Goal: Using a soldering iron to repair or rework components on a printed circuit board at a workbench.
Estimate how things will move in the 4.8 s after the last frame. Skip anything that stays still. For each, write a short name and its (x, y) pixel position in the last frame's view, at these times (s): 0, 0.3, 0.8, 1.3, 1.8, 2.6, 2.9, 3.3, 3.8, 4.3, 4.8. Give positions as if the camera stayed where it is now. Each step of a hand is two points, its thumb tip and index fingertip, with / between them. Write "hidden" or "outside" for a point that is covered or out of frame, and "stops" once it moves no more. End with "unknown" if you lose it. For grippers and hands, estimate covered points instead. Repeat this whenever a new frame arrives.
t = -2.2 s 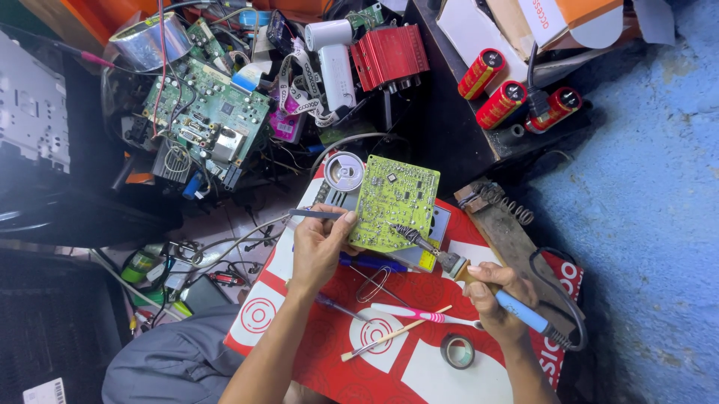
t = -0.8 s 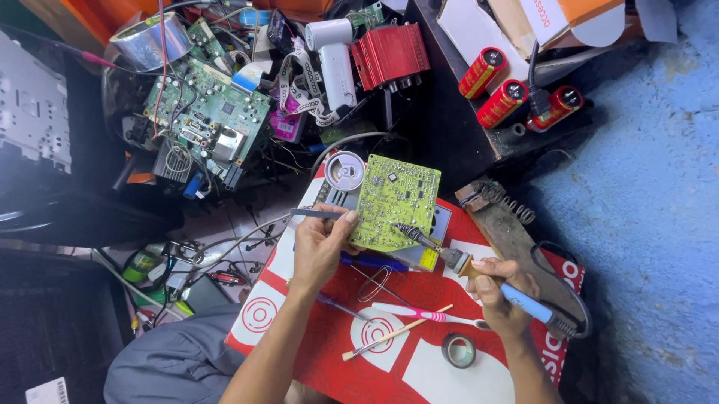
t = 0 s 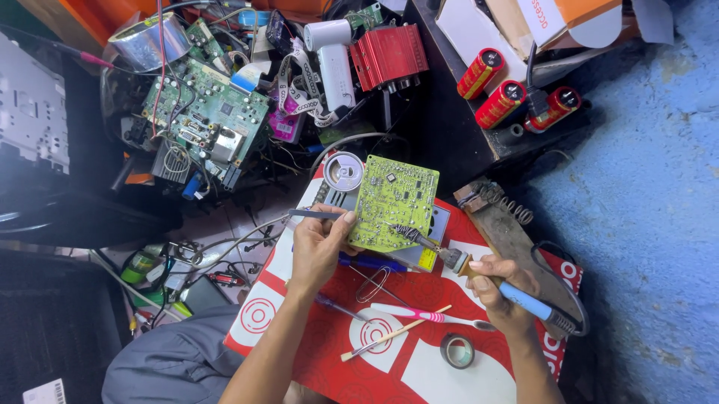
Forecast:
blue-handled soldering iron: (475, 272) (460, 274) (474, 269) (476, 270) (463, 274) (475, 268) stops
right hand: (478, 278)/(476, 273) (460, 283)/(458, 277) (481, 274)/(477, 270) (483, 274)/(478, 269) (460, 283)/(457, 275) (480, 272)/(477, 269) (474, 272)/(472, 270) (485, 272)/(479, 267) (483, 271)/(479, 267) (472, 280)/(471, 278) (474, 280)/(470, 278)

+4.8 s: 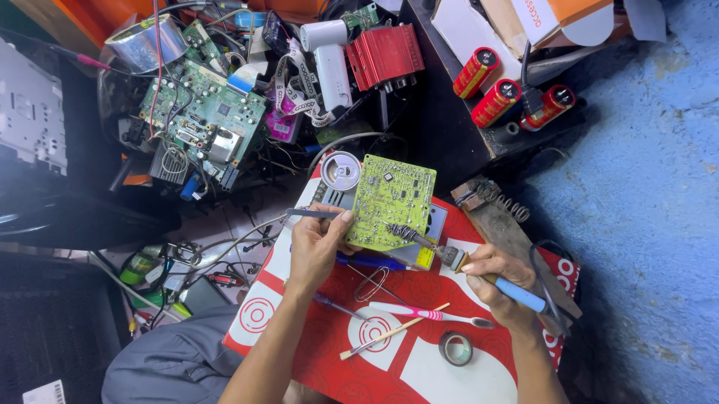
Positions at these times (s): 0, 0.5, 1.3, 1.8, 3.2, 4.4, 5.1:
right hand: (471, 278)/(468, 275) (471, 267)/(465, 265) (471, 265)/(465, 262) (470, 266)/(464, 263) (484, 270)/(479, 266) (474, 266)/(466, 260) (485, 262)/(474, 253)

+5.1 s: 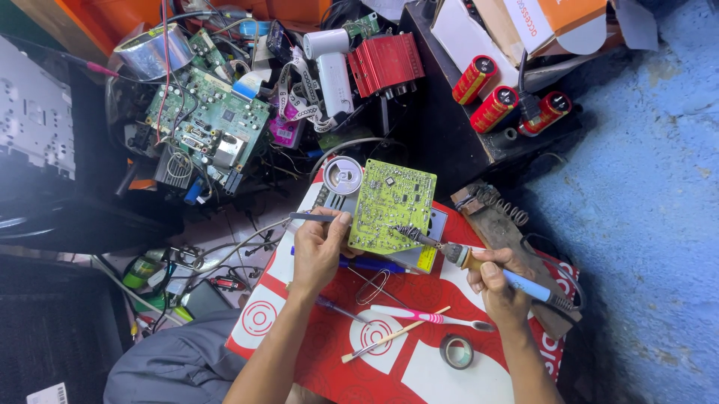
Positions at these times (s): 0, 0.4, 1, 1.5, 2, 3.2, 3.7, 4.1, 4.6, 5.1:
blue-handled soldering iron: (476, 263) (475, 265) (477, 260) (478, 251) (492, 213) (477, 216) (485, 217) (479, 219) stops
right hand: (485, 265)/(474, 256) (472, 269)/(467, 264) (482, 262)/(472, 253) (472, 256)/(473, 241) (511, 196)/(492, 205) (486, 196)/(477, 214) (497, 199)/(485, 217) stops

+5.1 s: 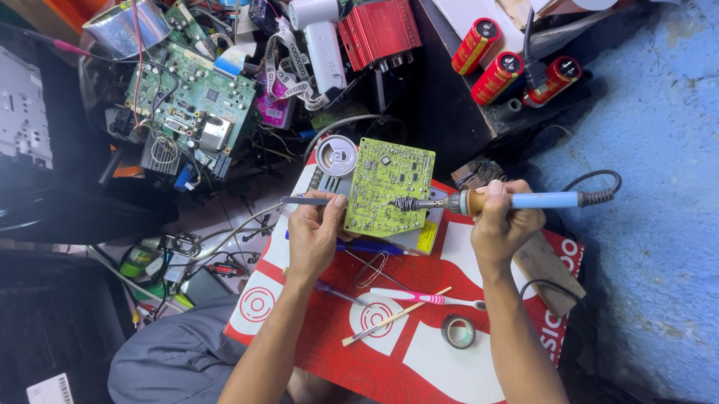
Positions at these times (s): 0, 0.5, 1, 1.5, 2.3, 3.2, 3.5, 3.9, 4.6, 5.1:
blue-handled soldering iron: (480, 202) (500, 184) (453, 183) (483, 194) (480, 192) (479, 191) (476, 188) (474, 188) (500, 188) (521, 185)
yellow-green circuit board: (390, 187) (388, 188) (388, 189) (397, 192) (398, 191) (397, 192) (397, 192) (396, 194) (404, 189) (423, 199)
dark metal tweezers: (309, 201) (308, 203) (306, 204) (313, 203) (314, 204) (314, 204) (314, 204) (315, 205) (321, 210) (332, 253)
left hand: (340, 198)/(343, 203) (339, 199)/(343, 204) (338, 201)/(343, 204) (346, 203)/(352, 207) (348, 203)/(354, 208) (348, 203)/(352, 208) (347, 204)/(352, 208) (348, 204)/(354, 208) (350, 208)/(358, 212) (374, 228)/(374, 218)
right hand: (496, 178)/(482, 197) (519, 186)/(507, 176) (459, 196)/(460, 173) (494, 214)/(496, 182) (493, 211)/(496, 183) (491, 210)/(490, 184) (489, 208)/(489, 182) (487, 205)/(488, 180) (515, 207)/(520, 176) (537, 208)/(543, 176)

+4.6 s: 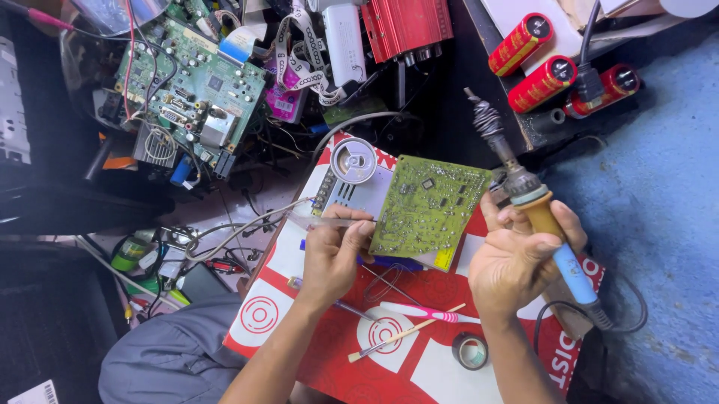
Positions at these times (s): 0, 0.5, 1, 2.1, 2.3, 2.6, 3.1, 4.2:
blue-handled soldering iron: (540, 215) (562, 212) (567, 212) (569, 212) (566, 211) (563, 212) (548, 211) (539, 211)
yellow-green circuit board: (429, 206) (450, 220) (451, 235) (453, 237) (451, 230) (445, 214) (430, 213) (428, 209)
dark metal tweezers: (334, 221) (346, 275) (359, 302) (360, 305) (349, 297) (340, 249) (329, 222) (328, 217)
left hand: (366, 222)/(373, 224) (394, 249)/(394, 238) (383, 269)/(405, 251) (384, 273)/(405, 253) (390, 257)/(401, 247) (376, 239)/(382, 231) (365, 224)/(375, 224) (364, 221)/(373, 220)
right hand: (558, 240)/(565, 203) (580, 240)/(588, 203) (593, 240)/(576, 211) (597, 240)/(573, 212) (591, 242)/(581, 207) (584, 243)/(585, 198) (568, 239)/(568, 199) (561, 235)/(559, 197)

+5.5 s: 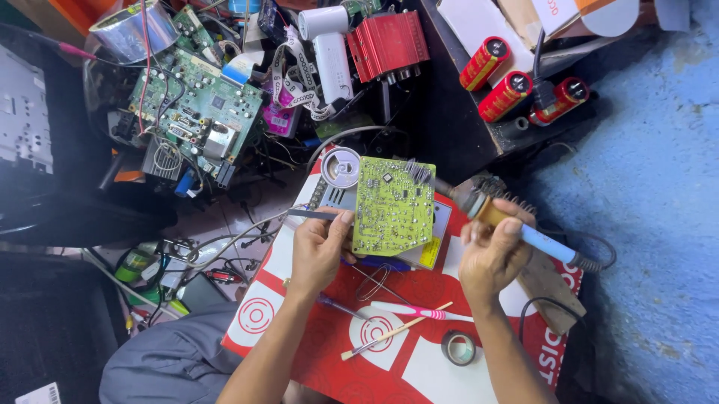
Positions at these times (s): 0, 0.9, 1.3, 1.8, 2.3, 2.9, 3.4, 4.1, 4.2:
blue-handled soldering iron: (494, 215) (487, 227) (491, 220) (490, 222) (488, 222) (489, 221) (488, 225) (487, 232) (486, 236)
right hand: (513, 221)/(495, 204) (513, 215)/(486, 220) (518, 205)/(488, 216) (515, 208)/(488, 218) (513, 208)/(486, 218) (497, 205)/(489, 212) (493, 211)/(488, 217) (500, 222)/(495, 224) (498, 227)/(494, 229)

